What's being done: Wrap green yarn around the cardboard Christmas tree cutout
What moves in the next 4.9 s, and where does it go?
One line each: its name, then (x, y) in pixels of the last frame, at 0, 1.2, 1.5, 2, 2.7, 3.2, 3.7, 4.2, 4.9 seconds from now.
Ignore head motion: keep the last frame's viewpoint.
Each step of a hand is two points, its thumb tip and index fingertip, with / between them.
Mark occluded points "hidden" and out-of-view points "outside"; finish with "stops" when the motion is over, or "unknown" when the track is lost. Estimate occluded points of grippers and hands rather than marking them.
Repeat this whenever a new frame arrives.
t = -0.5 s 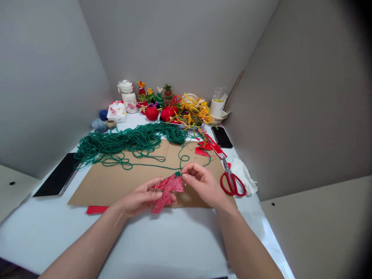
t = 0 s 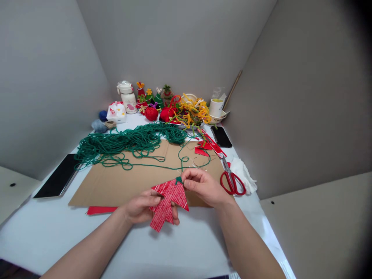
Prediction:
cardboard Christmas tree cutout: (167, 200) (171, 195) (170, 193) (170, 191) (169, 198) (167, 199) (167, 205) (168, 207) (166, 196)
green yarn strand: (181, 178) (181, 176) (180, 174) (180, 171) (179, 177) (180, 179) (182, 186) (181, 187) (181, 183)
left hand: (160, 200)/(174, 203) (166, 194)/(177, 190) (166, 195)/(176, 187) (166, 193)/(175, 186) (164, 193)/(172, 194) (164, 195)/(173, 196) (165, 199)/(174, 202) (165, 202)/(173, 208) (167, 199)/(173, 188)
right hand: (183, 183)/(183, 184) (182, 177)/(182, 178) (182, 176)/(179, 174) (183, 173)/(183, 175) (181, 181)/(177, 176) (183, 185)/(178, 173) (185, 190)/(181, 186) (184, 190)/(182, 192) (184, 182)/(183, 184)

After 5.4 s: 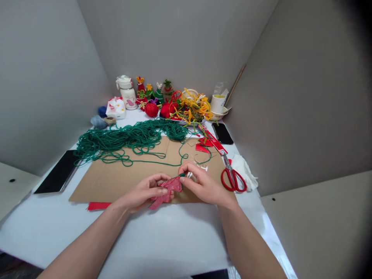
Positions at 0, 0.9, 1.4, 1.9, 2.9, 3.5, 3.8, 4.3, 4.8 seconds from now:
left hand: (167, 191)/(172, 181) (161, 187)/(165, 165) (161, 187)/(166, 167) (160, 195)/(170, 185) (165, 195)/(172, 191) (168, 190)/(177, 187) (166, 187)/(177, 191) (166, 191)/(176, 187) (167, 192)/(178, 188)
right hand: (183, 179)/(180, 176) (180, 175)/(181, 172) (184, 171)/(184, 174) (181, 176)/(180, 177) (179, 184)/(176, 173) (182, 182)/(182, 179) (183, 179)/(183, 175) (184, 172)/(183, 165) (182, 169)/(180, 170)

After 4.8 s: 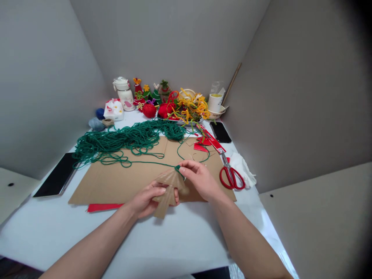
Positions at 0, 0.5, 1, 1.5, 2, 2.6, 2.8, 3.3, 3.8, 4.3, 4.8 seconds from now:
cardboard Christmas tree cutout: (169, 188) (169, 195) (161, 189) (162, 200) (162, 205) (165, 193) (165, 194) (165, 194) (163, 192) (158, 197) (160, 204)
green yarn strand: (179, 169) (179, 173) (176, 171) (178, 178) (181, 184) (179, 173) (179, 173) (180, 175) (179, 175) (176, 177) (180, 184)
left hand: (165, 191)/(176, 187) (166, 197)/(174, 171) (155, 190)/(168, 182) (154, 199)/(172, 196) (157, 198)/(178, 190) (160, 190)/(173, 175) (162, 192)/(174, 174) (162, 192)/(174, 175) (159, 190)/(171, 172) (152, 194)/(173, 177) (156, 199)/(172, 200)
right hand: (180, 168)/(178, 169) (179, 171)/(181, 175) (180, 174)/(180, 176) (178, 178)/(178, 182) (179, 179)/(179, 183) (180, 172)/(180, 173) (179, 173)/(181, 176) (181, 171)/(179, 173) (179, 174)/(173, 176) (179, 181)/(178, 183) (181, 184)/(180, 186)

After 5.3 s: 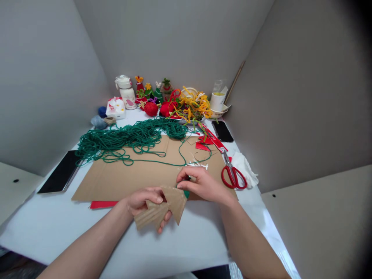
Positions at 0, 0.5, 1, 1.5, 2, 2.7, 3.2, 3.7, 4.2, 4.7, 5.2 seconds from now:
cardboard Christmas tree cutout: (164, 207) (167, 186) (166, 182) (167, 181) (162, 182) (162, 198) (164, 204) (166, 186) (161, 181) (165, 200) (163, 204)
green yarn strand: (183, 188) (179, 168) (179, 167) (180, 167) (178, 168) (180, 181) (181, 186) (177, 171) (179, 170) (178, 181) (179, 187)
left hand: (161, 202)/(175, 204) (166, 185)/(172, 177) (165, 182)/(172, 174) (164, 182)/(171, 172) (159, 181)/(171, 178) (159, 193)/(176, 189) (162, 201)/(175, 202) (166, 183)/(172, 182) (158, 180)/(169, 182) (162, 196)/(173, 201) (162, 200)/(174, 201)
right hand: (178, 185)/(179, 186) (183, 171)/(180, 172) (184, 169)/(181, 172) (184, 169)/(183, 172) (181, 171)/(181, 174) (182, 179)/(180, 184) (178, 183)/(179, 185) (181, 174)/(179, 175) (184, 172)/(182, 173) (181, 178)/(177, 182) (178, 182)/(179, 184)

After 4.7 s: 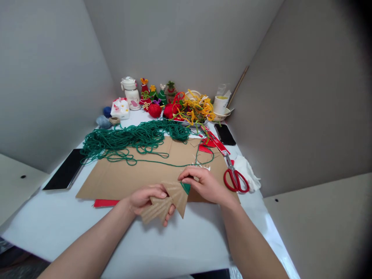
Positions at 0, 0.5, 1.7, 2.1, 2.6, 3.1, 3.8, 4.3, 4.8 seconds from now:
cardboard Christmas tree cutout: (168, 201) (166, 205) (164, 182) (163, 182) (166, 206) (169, 200) (162, 180) (166, 198) (169, 208)
green yarn strand: (182, 182) (183, 189) (181, 173) (180, 174) (179, 187) (182, 185) (180, 172) (183, 182) (183, 188)
left hand: (166, 197)/(177, 202) (166, 200)/(177, 201) (160, 181)/(172, 183) (159, 181)/(170, 182) (164, 204)/(177, 206) (170, 196)/(176, 196) (159, 178)/(168, 182) (162, 195)/(175, 198) (168, 206)/(178, 208)
right hand: (184, 179)/(180, 183) (181, 183)/(182, 185) (185, 176)/(182, 179) (184, 177)/(181, 180) (180, 183)/(180, 187) (182, 181)/(183, 184) (185, 175)/(182, 178) (183, 184)/(181, 190) (181, 187)/(179, 189)

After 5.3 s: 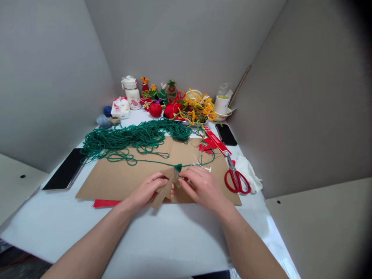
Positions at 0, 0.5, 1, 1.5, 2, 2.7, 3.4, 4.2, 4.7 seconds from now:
cardboard Christmas tree cutout: (168, 183) (165, 178) (154, 186) (119, 178) (153, 179) (161, 196) (168, 197) (160, 181) (164, 207)
green yarn strand: (180, 174) (180, 171) (183, 172) (190, 186) (179, 168) (183, 174) (181, 183) (180, 173) (181, 188)
left hand: (168, 182)/(172, 181) (162, 178)/(169, 176) (150, 183)/(156, 192) (117, 179)/(116, 187) (148, 179)/(158, 181) (157, 192)/(171, 194) (170, 193)/(175, 193) (157, 180)/(166, 180) (161, 203)/(175, 202)
right hand: (183, 180)/(181, 180) (187, 175)/(182, 174) (189, 167)/(184, 167) (239, 217)/(228, 213) (189, 165)/(182, 153) (179, 182)/(179, 187) (180, 180)/(181, 183) (184, 177)/(182, 181) (182, 188)/(181, 192)

